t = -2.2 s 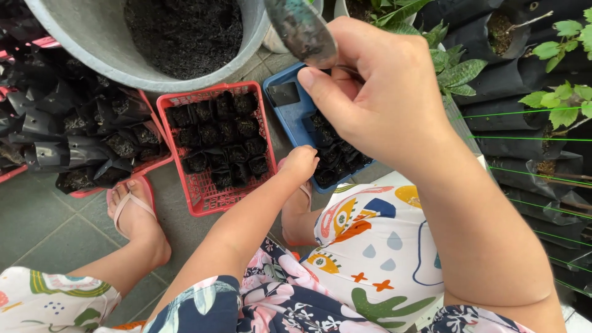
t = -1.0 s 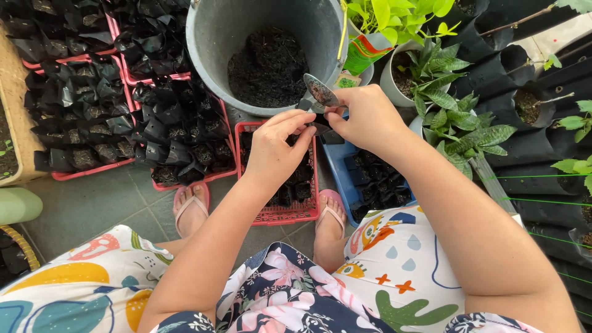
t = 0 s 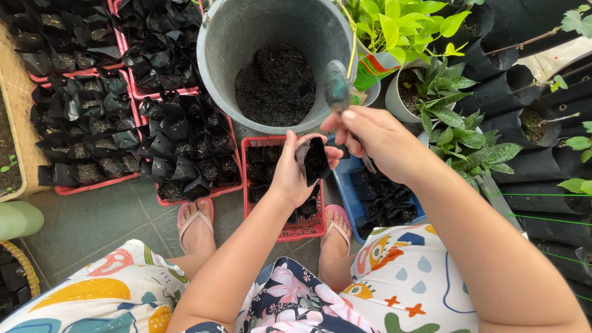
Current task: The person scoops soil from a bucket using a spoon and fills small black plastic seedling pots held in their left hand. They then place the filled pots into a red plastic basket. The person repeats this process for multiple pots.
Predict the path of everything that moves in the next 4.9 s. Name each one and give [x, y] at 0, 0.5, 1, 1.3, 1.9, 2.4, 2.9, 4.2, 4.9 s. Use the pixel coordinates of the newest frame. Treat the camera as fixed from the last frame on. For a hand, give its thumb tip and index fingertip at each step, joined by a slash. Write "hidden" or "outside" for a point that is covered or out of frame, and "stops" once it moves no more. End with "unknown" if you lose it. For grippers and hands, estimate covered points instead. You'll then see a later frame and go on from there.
metal spoon: [341, 104] [388, 109] [362, 168] [373, 168] [365, 186] [383, 180] [386, 155] [356, 176] [354, 173]
small black plastic seedling pot: [313, 160] [324, 170] [320, 167] [316, 166] [318, 161] [319, 160] [318, 160] [309, 160] [307, 161]
left hand: [285, 129]/[321, 137] [300, 131]/[332, 141] [304, 134]/[329, 141] [302, 131]/[326, 137] [300, 128]/[330, 136] [287, 126]/[319, 131] [283, 125]/[316, 129] [281, 130]/[308, 131] [283, 129]/[309, 131]
right hand: [349, 113]/[333, 133] [375, 146]/[378, 136] [329, 162]/[338, 161] [334, 159]/[342, 162] [323, 172]/[331, 175] [342, 159]/[336, 152] [350, 149]/[349, 142] [325, 159]/[319, 157] [322, 174]/[316, 171]

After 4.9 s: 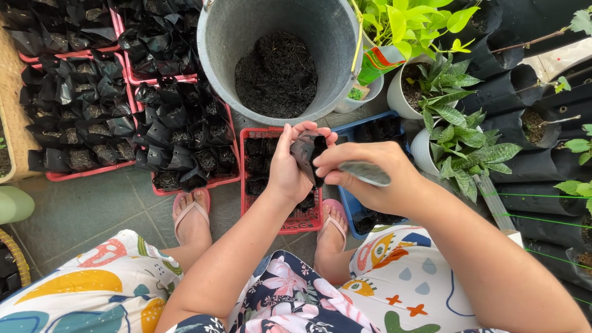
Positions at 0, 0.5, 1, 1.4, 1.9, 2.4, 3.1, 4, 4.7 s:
metal spoon: [357, 170] [372, 178] [362, 180] [360, 171] [361, 178] [374, 168] [384, 145] [359, 171] [384, 102]
small black plastic seedling pot: [308, 156] [313, 156] [317, 161] [319, 164] [317, 163] [315, 163] [312, 155] [308, 151] [291, 140]
left hand: [284, 123]/[311, 125] [288, 122]/[315, 127] [298, 126]/[328, 133] [300, 128]/[328, 134] [300, 127]/[331, 135] [304, 128]/[332, 136] [288, 125]/[315, 131] [285, 126]/[307, 129] [267, 126]/[288, 124]
right hand: [324, 171]/[318, 167] [350, 171]/[338, 173] [347, 172]/[334, 175] [336, 154]/[334, 154] [331, 161]/[324, 163] [331, 170]/[323, 165] [339, 151]/[337, 143] [329, 154]/[325, 147] [351, 110]/[349, 107]

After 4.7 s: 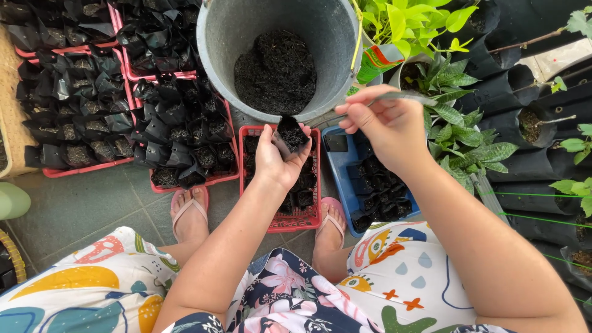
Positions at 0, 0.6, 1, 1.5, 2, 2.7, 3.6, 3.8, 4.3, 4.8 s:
metal spoon: [384, 98] [343, 76] [306, 121] [297, 141] [319, 131] [315, 141] [270, 186] [275, 179] [275, 178] [279, 175]
small black plastic seedling pot: [290, 137] [282, 140] [295, 149] [287, 166] [257, 215] [259, 206] [258, 203] [262, 202] [263, 197] [263, 195]
left hand: [267, 123]/[288, 121] [257, 120]/[279, 119] [265, 123]/[291, 126] [278, 165]/[286, 147] [249, 204]/[252, 203] [251, 195]/[248, 193] [250, 195]/[250, 192] [252, 193]/[255, 193] [257, 190]/[257, 183] [258, 188]/[257, 181]
right hand: [351, 106]/[349, 103] [338, 90]/[330, 96] [309, 140]/[311, 140] [303, 157]/[310, 160] [324, 152]/[325, 147] [320, 161]/[323, 162] [283, 189]/[280, 188] [286, 184]/[286, 186] stops

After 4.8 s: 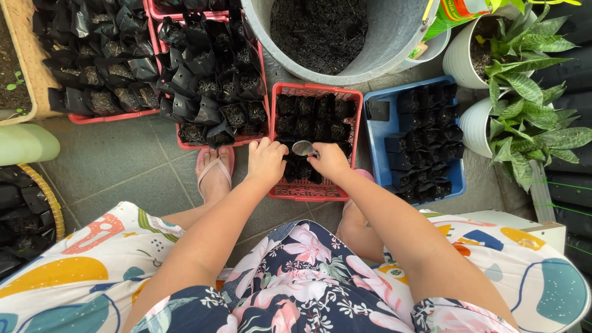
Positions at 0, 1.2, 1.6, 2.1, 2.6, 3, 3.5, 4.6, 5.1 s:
metal spoon: [307, 149] [444, 123] [453, 126] [451, 129] [443, 132] [439, 134] [437, 134] [437, 135] [343, 184]
left hand: [284, 161]/[284, 154] [287, 171]/[289, 172] [297, 216]/[296, 196] [312, 203]/[302, 180] [288, 203]/[280, 199] [276, 176]/[276, 174] [315, 214]/[315, 191] [338, 199]/[335, 175] [309, 198]/[309, 185]
right hand: [312, 160]/[313, 159] [445, 148]/[475, 145] [454, 152]/[479, 148] [452, 152]/[478, 150] [448, 152]/[467, 150] [444, 153]/[455, 150] [441, 153]/[461, 150] [443, 154]/[461, 152] [363, 188]/[362, 188]

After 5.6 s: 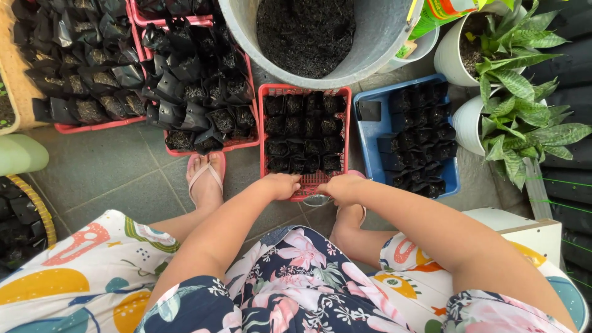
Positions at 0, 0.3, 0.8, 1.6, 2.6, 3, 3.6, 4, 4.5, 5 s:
metal spoon: [320, 199] [322, 198] [395, 114] [367, 130] [379, 146] [494, 129] [399, 169] [389, 159] [405, 169] [413, 175]
small black plastic seedling pot: [278, 165] [278, 165] [293, 161] hidden [271, 195] stops
small black plastic seedling pot: hidden hidden hidden [374, 148] [363, 178] [348, 157] [347, 149] stops
left hand: [298, 185]/[300, 176] [297, 192]/[296, 177] [293, 165]/[297, 167] [307, 137]/[313, 131] [342, 138]/[371, 140] [329, 130]/[356, 130] [323, 124]/[348, 122] [323, 122]/[349, 117] [328, 122]/[354, 124] [331, 120]/[354, 121]
right hand: [337, 205]/[321, 191] [337, 197]/[335, 196] [393, 134]/[401, 134] [384, 150]/[388, 147] [383, 171]/[379, 191] [441, 146]/[415, 132] [370, 160]/[376, 157] [367, 147]/[375, 152] [369, 158]/[374, 163] [377, 153]/[382, 158]

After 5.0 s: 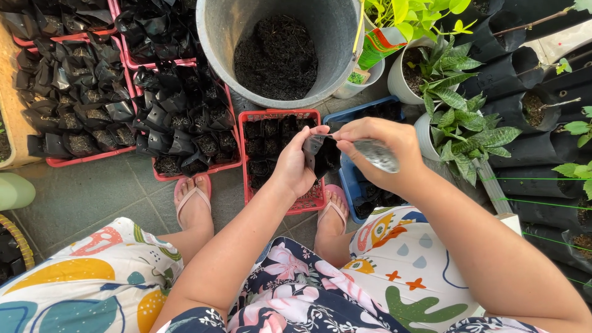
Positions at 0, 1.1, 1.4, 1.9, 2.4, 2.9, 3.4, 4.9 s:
metal spoon: [368, 152] [378, 148] [339, 118] [329, 124] [321, 115] [322, 12] [308, 42] [349, 151]
small black plastic seedling pot: [321, 154] [310, 142] [304, 135] [306, 136] [297, 129] [250, 114] [226, 98] [316, 153]
left hand: [304, 127]/[324, 127] [284, 126]/[302, 121] [272, 121]/[289, 114] [275, 124]/[293, 116] [265, 122]/[284, 113] [218, 116]/[229, 102] [197, 100]/[205, 82] [300, 125]/[322, 124]
right hand: [339, 137]/[343, 141] [346, 128]/[348, 132] [333, 123]/[363, 142] [334, 136]/[347, 147] [331, 126]/[338, 132] [323, 17]/[323, 14] [325, 62]/[328, 63] [331, 139]/[333, 147]

